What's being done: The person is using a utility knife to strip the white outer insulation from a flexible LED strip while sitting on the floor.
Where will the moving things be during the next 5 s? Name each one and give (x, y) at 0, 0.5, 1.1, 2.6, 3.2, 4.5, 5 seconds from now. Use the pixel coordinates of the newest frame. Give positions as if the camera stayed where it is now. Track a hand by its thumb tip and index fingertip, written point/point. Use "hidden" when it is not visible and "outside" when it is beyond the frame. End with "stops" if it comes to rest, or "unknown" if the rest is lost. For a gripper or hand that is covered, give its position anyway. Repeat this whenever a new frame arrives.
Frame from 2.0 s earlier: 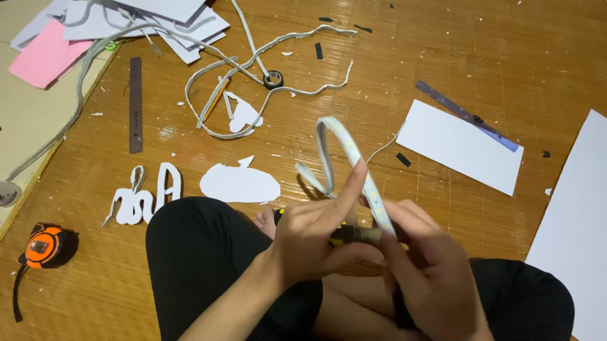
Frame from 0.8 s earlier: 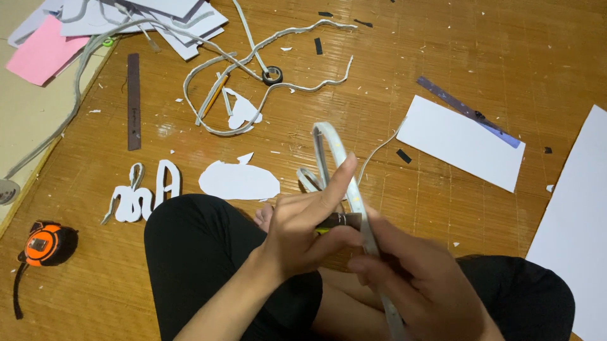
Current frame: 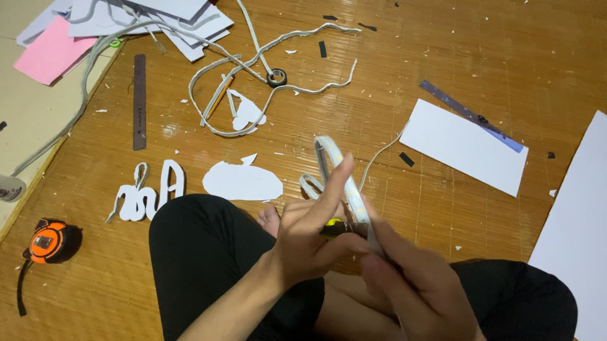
white flexible LED strip: (325, 142) (315, 151) (318, 151) (347, 159) (327, 149) (274, 146) (281, 148)
yellow and black utility knife: (332, 226) (332, 231) (332, 225) (318, 188) (301, 209) (353, 229) (352, 226)
left hand: (368, 232)/(342, 158) (374, 255)/(344, 158) (372, 239)/(353, 166) (352, 187)/(351, 181) (326, 168)/(334, 174) (398, 233)/(360, 147) (391, 226)/(354, 145)
right hand: (374, 275)/(364, 223) (383, 277)/(365, 224) (384, 276)/(366, 221) (472, 200)/(423, 175) (454, 188)/(413, 182) (398, 236)/(378, 213) (385, 238)/(380, 211)

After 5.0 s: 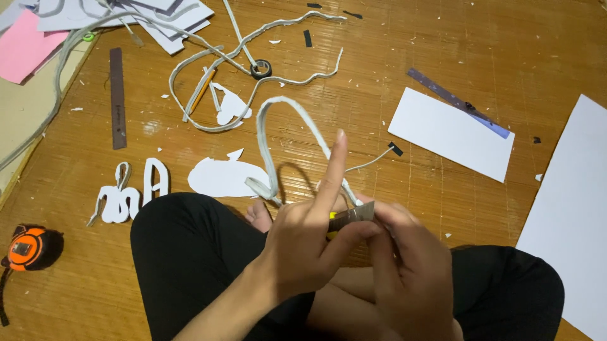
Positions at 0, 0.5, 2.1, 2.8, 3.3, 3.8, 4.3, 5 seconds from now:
white flexible LED strip: (263, 142) (272, 140) (347, 133) (284, 178) (276, 149) (278, 157) (293, 148) (322, 132)
yellow and black utility knife: (334, 221) (338, 218) (312, 155) (257, 154) (266, 157) (198, 157) (301, 171) (340, 164)
left hand: (373, 219)/(334, 137) (370, 214)/(344, 139) (331, 157)/(323, 157) (266, 100)/(267, 112) (261, 105)/(251, 109) (238, 145)/(221, 130) (302, 192)/(300, 181) (359, 181)/(366, 155)
right hand: (369, 231)/(363, 204) (373, 221)/(373, 203) (554, 170)/(517, 152) (434, 227)/(414, 213) unknown

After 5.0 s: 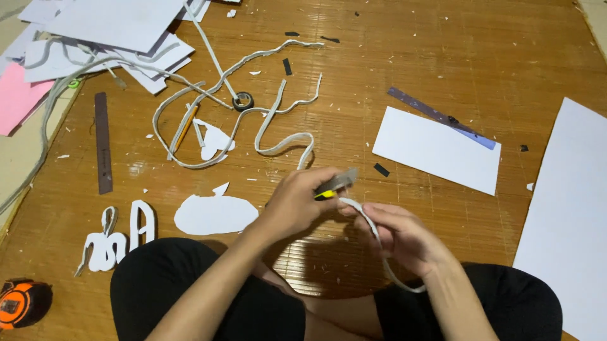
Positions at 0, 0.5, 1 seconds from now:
white flexible LED strip: (305, 159) (324, 167) (349, 165)
yellow and black utility knife: (322, 193) (320, 233) (323, 233)
left hand: (343, 209)/(347, 182) (355, 243)/(335, 166) (354, 240)/(350, 174)
right hand: (365, 202)/(361, 220) (366, 235)/(359, 210) (358, 244)/(352, 228)

